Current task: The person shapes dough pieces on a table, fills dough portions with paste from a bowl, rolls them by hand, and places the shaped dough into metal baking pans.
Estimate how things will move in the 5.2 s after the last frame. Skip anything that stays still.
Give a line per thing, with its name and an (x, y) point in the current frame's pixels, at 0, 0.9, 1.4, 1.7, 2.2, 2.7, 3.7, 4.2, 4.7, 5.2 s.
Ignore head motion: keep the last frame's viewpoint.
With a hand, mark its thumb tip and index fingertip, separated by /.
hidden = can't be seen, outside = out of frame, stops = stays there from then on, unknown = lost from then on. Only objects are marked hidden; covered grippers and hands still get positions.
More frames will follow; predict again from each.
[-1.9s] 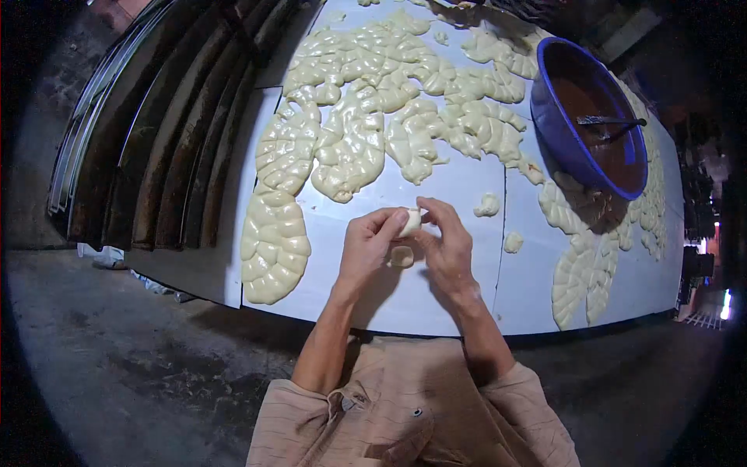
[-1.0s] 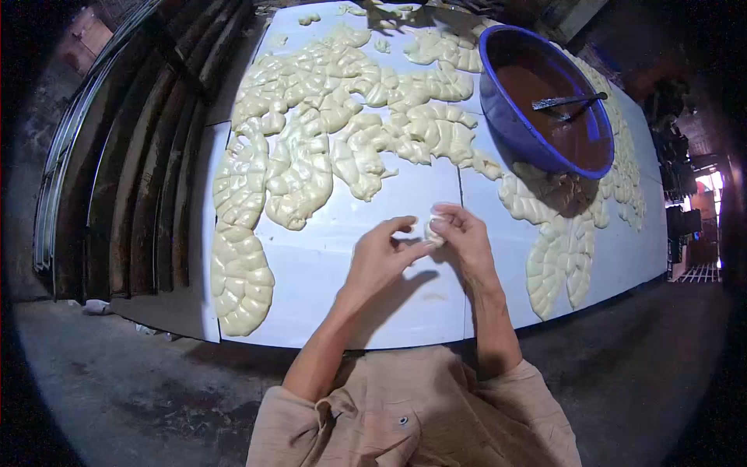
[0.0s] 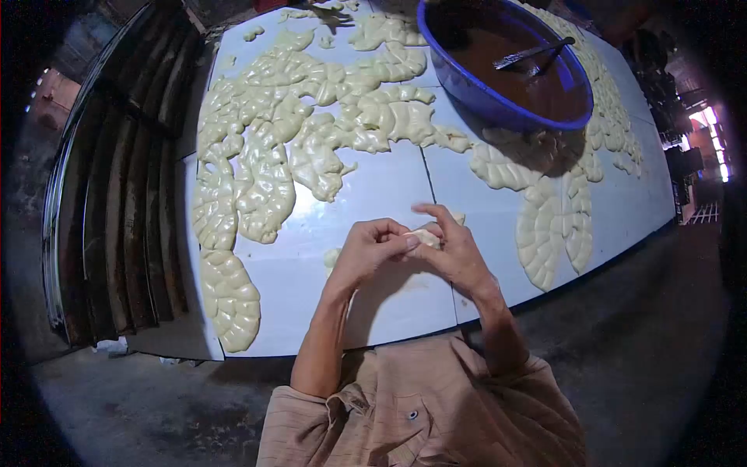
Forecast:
small dough piece: (425, 238) (524, 252) (502, 229) (517, 201) (528, 83) (495, 95) (379, 193) (368, 216) (383, 243) (343, 269)
left hand: (415, 240)/(411, 240) (463, 229)/(461, 198) (485, 231)/(483, 224) (527, 211)/(510, 166) (484, 190)/(477, 177) (474, 197)/(469, 190) (379, 201)/(379, 190) (371, 219)/(376, 208) (381, 242)/(386, 231) (343, 271)/(333, 245)
right hand: (412, 245)/(415, 231) (531, 240)/(518, 236) (494, 234)/(490, 226) (510, 211)/(509, 200) (523, 74)/(522, 78) (491, 100)/(491, 100) (389, 214)/(390, 191) (379, 242)/(374, 221) (388, 230)/(393, 225) (360, 274)/(361, 258)

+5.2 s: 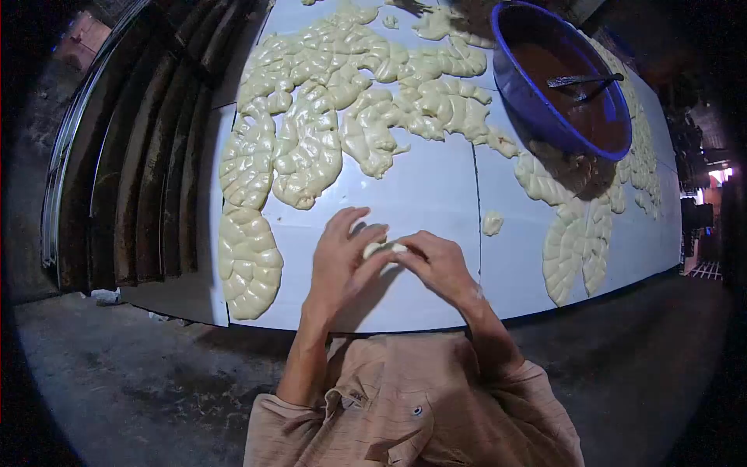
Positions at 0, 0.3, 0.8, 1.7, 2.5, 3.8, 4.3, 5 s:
small dough piece: (383, 249) (401, 247) stops
small dough piece: (493, 223) (489, 225) (478, 228) (573, 124) (538, 131) (429, 173) (434, 187) (421, 212)
left hand: (387, 250)/(383, 222) (399, 262)/(395, 235) (482, 236)/(478, 225) (536, 208)/(526, 177) (518, 127)/(532, 136) (422, 170)/(426, 159) (422, 177)/(430, 168) (419, 208)/(418, 194)
right hand: (401, 257)/(402, 241) (478, 222)/(495, 204) (485, 230)/(482, 215) (597, 108)/(590, 110) (558, 98)/(551, 101) (436, 184)/(442, 166) (444, 178)/(439, 178) (430, 191)/(431, 183)

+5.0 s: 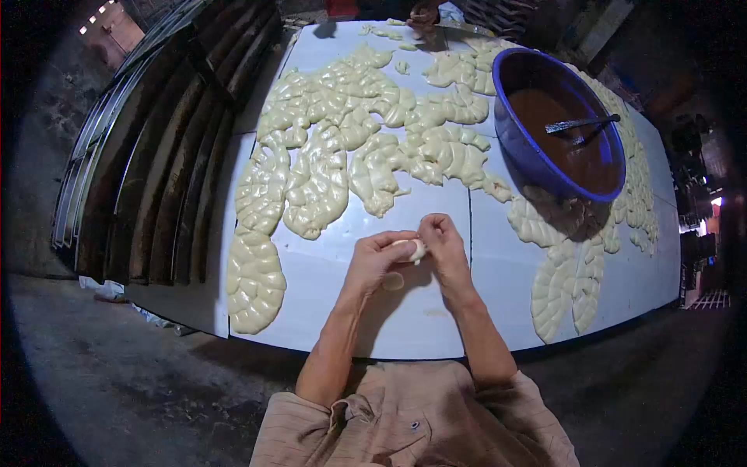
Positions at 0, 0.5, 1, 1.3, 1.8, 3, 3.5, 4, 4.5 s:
small dough piece: (392, 281) (392, 281) (390, 284) (386, 288) (380, 296) stops
small dough piece: (414, 250) (398, 256) (389, 274) (372, 293) (381, 282) stops
brown-stained dough piece: (497, 188) (497, 188) (497, 188) (497, 188) (494, 188) (535, 248) (463, 253) (433, 260) (420, 266)
left hand: (412, 246)/(413, 233) (366, 253)/(348, 222) (373, 292)/(374, 265) (363, 304)/(364, 275) (378, 277)/(368, 231) (502, 219)/(494, 182) (461, 253)/(460, 251) (433, 274)/(418, 217) (407, 264)/(411, 259)
right hand: (423, 231)/(425, 224) (403, 261)/(402, 251) (390, 291)/(385, 269) (376, 303)/(372, 285) (495, 194)/(508, 174) (551, 238)/(542, 225) (467, 263)/(469, 228) (454, 248)/(428, 248) (433, 279)/(423, 258)

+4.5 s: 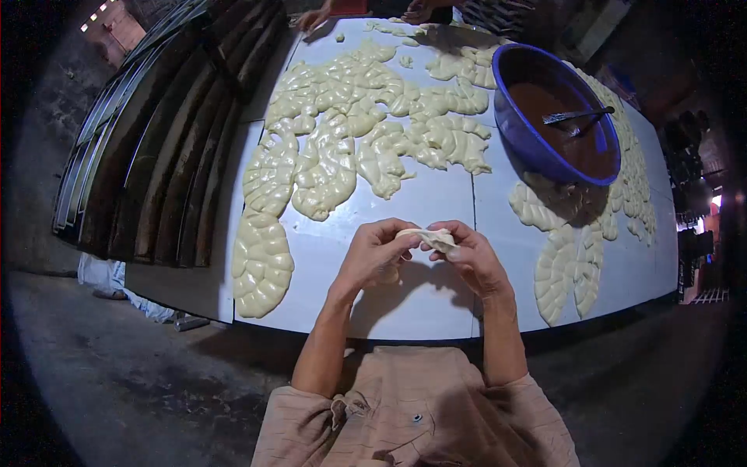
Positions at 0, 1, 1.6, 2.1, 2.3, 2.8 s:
brown-stained dough piece: (430, 239) (445, 225) (459, 218) (534, 186) (562, 138) (550, 135)
left hand: (417, 236)/(420, 233) (331, 247)/(320, 226) (440, 225)/(420, 179) (541, 223)/(512, 176) (512, 211)/(500, 188) (501, 207)/(495, 198)
right hand: (443, 250)/(433, 230) (455, 225)/(443, 217) (453, 225)/(459, 208) (548, 174)/(546, 168) (566, 126)/(562, 129) (547, 123)/(544, 129)

